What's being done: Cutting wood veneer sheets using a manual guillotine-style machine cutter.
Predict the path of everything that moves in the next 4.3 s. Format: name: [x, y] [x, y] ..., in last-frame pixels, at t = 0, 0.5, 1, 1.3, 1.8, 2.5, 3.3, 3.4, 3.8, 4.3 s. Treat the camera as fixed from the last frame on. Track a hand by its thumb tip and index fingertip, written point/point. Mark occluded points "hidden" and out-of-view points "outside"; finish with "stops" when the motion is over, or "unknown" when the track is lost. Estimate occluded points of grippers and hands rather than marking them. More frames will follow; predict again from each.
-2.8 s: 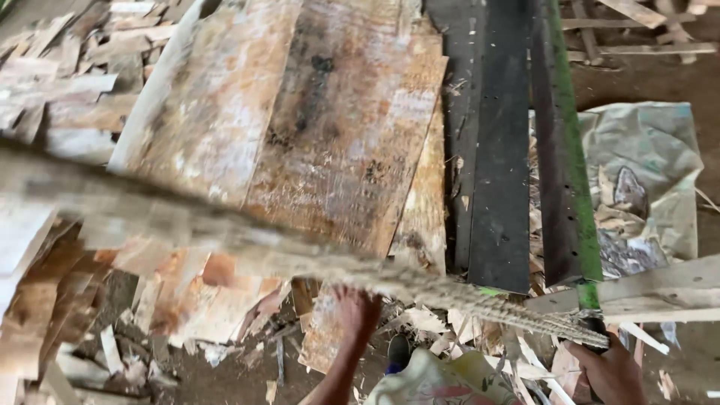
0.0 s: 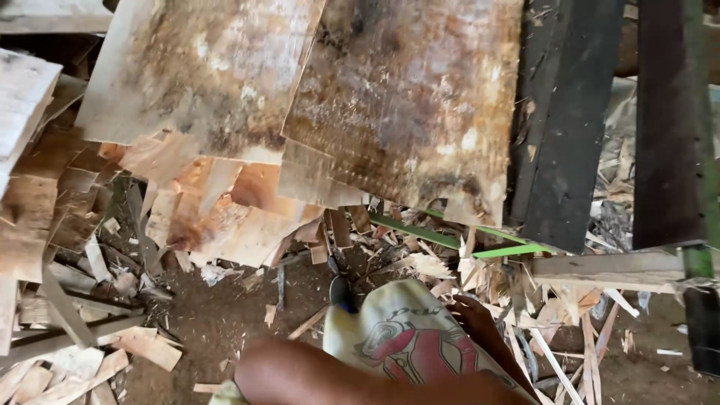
wide veneer sheet with black stain: [405, 84] [405, 84] [390, 120] [432, 58] [427, 82] [444, 84] [454, 69] [469, 75] [485, 72] [490, 62]
right hand: [457, 306]/[451, 298] [471, 272]/[471, 264] [456, 229]/[482, 215] [471, 225]/[486, 217] [474, 236]/[486, 230] [465, 254]/[470, 244] [466, 257]/[474, 247] [463, 250]/[473, 236] [482, 173]/[466, 160] [503, 175]/[507, 160]

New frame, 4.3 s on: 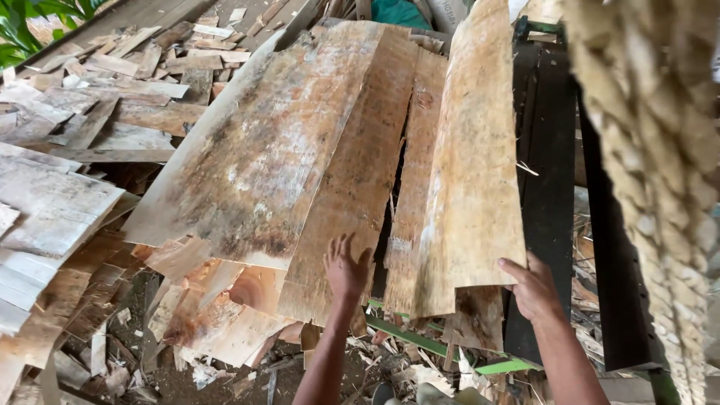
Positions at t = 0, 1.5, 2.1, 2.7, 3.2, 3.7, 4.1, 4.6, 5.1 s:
green guillotine blade lever with black handle: [613, 247] [613, 247] [613, 247] [613, 247] [613, 247] [694, 235] [691, 220] [639, 213] [656, 206]
wide veneer sheet with black stain: [475, 169] [460, 192] [411, 178] stops
long narrow veneer strip: [354, 174] [306, 219] [367, 180] [419, 148] [541, 237] [554, 242] [564, 224] [540, 217] [537, 221]
left hand: [368, 249]/[347, 231] [189, 315]/[186, 316] unknown
right hand: [500, 262]/[504, 249] [372, 260]/[376, 250] [291, 253]/[305, 232] [458, 251]/[448, 243] [555, 382]/[569, 369] outside outside outside outside

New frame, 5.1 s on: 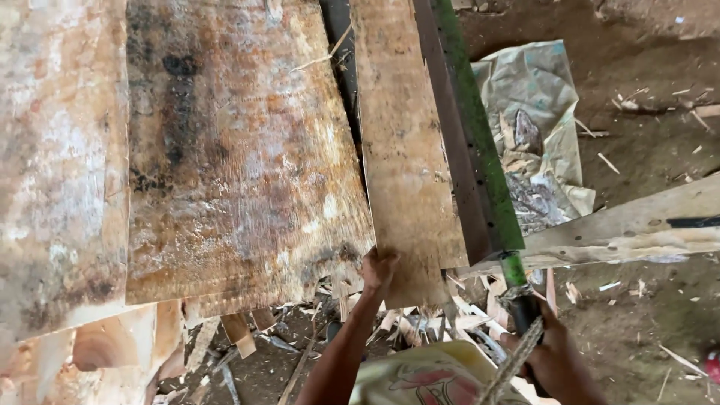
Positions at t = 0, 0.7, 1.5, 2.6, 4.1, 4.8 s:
green guillotine blade lever with black handle: [472, 129] [526, 131] [548, 136] [539, 139] [468, 145] [502, 153]
left hand: [397, 254]/[394, 249] [378, 261]/[367, 247] [419, 240]/[411, 216] [404, 262]/[389, 232] [396, 224]/[380, 198] [387, 216]/[380, 196]
right hand: [501, 349]/[514, 313] [498, 333]/[506, 306] [499, 323]/[506, 302] [516, 325]/[522, 296] [511, 336]/[512, 310] [491, 331]/[498, 309]

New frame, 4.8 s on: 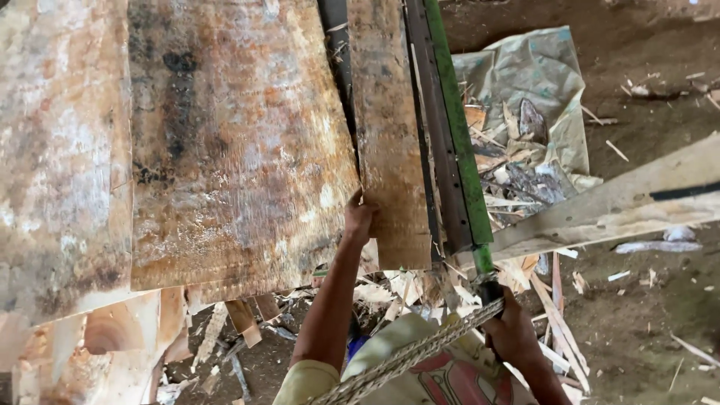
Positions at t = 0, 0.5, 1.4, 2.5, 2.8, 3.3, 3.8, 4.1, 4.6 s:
green guillotine blade lever with black handle: [452, 129] [492, 138] [492, 138] [492, 138] [492, 138] [492, 138] [492, 138] [463, 134] [448, 146]
long narrow veneer strip: [388, 129] [393, 147] [399, 162] [386, 149] [383, 157] [371, 137] [243, 136] [236, 190] [233, 200]
left hand: [375, 207]/[367, 188] [370, 209]/[380, 210] [389, 199]/[395, 197] [384, 195]/[384, 191] [373, 184]/[386, 185] [391, 190]/[386, 184] [317, 192]/[312, 186] [303, 202]/[299, 201] [308, 204]/[309, 204]
right hand: [480, 314]/[488, 292] [464, 299]/[459, 285] [436, 297]/[437, 275] [453, 326]/[445, 295] [443, 347]/[436, 334] [456, 334]/[449, 332] [497, 260]/[502, 248] [490, 309]/[502, 251] [473, 298]/[483, 267]

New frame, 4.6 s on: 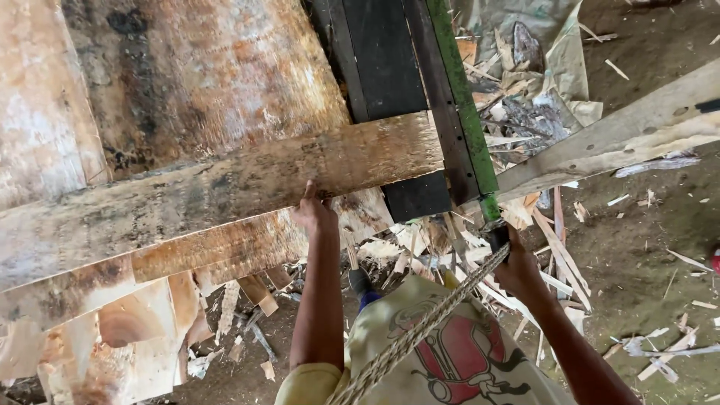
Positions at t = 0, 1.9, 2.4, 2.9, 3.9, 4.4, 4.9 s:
green guillotine blade lever with black handle: [459, 101] hidden hidden hidden [425, 147] stops
long narrow veneer strip: [231, 189] [200, 270] [183, 260] [195, 202] [82, 271] [87, 261] outside
left hand: [310, 182]/[311, 182] [330, 240]/[332, 235] [368, 242]/[365, 233] [328, 233]/[332, 212] [205, 256]/[204, 250] [171, 279]/[170, 267] outside

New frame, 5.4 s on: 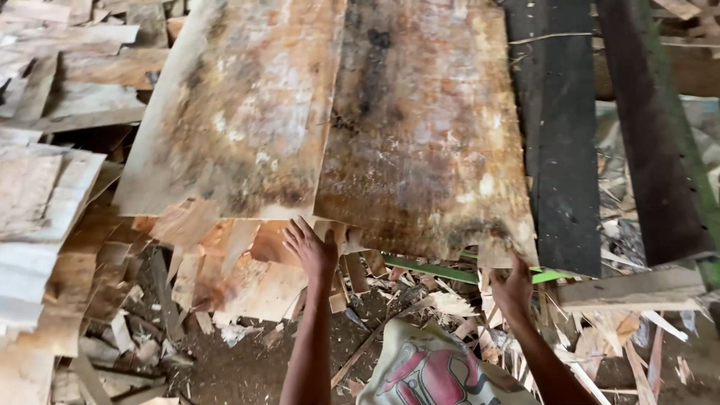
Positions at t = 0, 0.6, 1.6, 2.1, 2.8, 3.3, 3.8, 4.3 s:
wide veneer sheet with black stain: [422, 124] [412, 140] [406, 137] [453, 143] [444, 136] [391, 135] [394, 125] [381, 128]
left hand: [331, 230]/[298, 219] [312, 204]/[307, 194] [327, 176]/[334, 186] [453, 220]/[448, 206] [421, 212]/[422, 193] [312, 168]/[322, 186] [294, 169]/[298, 176] [285, 132]/[293, 127]
right hand: [491, 271]/[513, 249] [489, 264]/[515, 245] [477, 285]/[482, 280] [459, 308]/[478, 278] [511, 249]/[498, 231] [465, 302]/[469, 290] [470, 293]/[503, 273] [444, 310]/[448, 300]

